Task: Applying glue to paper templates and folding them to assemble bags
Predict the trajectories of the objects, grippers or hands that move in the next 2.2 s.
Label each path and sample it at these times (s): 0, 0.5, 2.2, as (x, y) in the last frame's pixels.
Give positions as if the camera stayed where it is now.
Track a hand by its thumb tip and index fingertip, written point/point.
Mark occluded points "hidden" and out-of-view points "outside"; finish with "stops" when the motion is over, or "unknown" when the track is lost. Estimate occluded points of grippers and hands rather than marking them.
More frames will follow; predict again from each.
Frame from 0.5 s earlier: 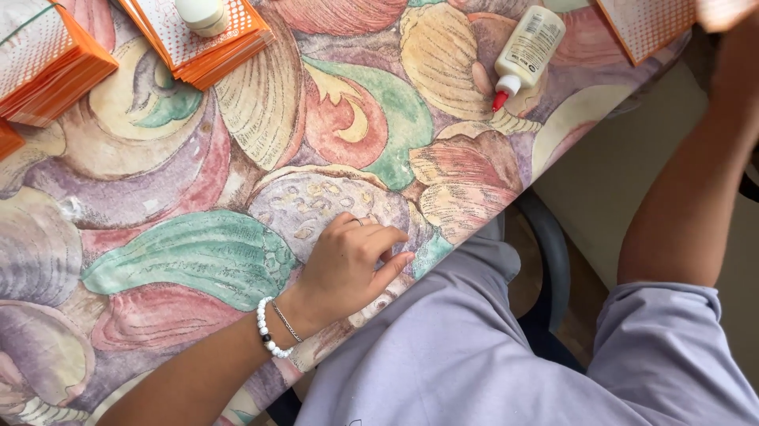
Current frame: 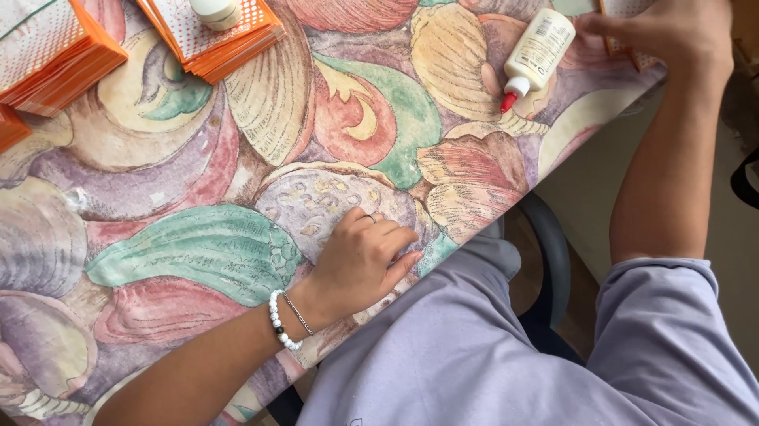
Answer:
stack of orange and white paper templates: (634, 26) (618, 29) (463, 12)
left hand: (420, 254)/(412, 243) (420, 259)/(412, 250) (399, 67)/outside
right hand: (586, 18)/(645, 41) (584, 22)/outside outside

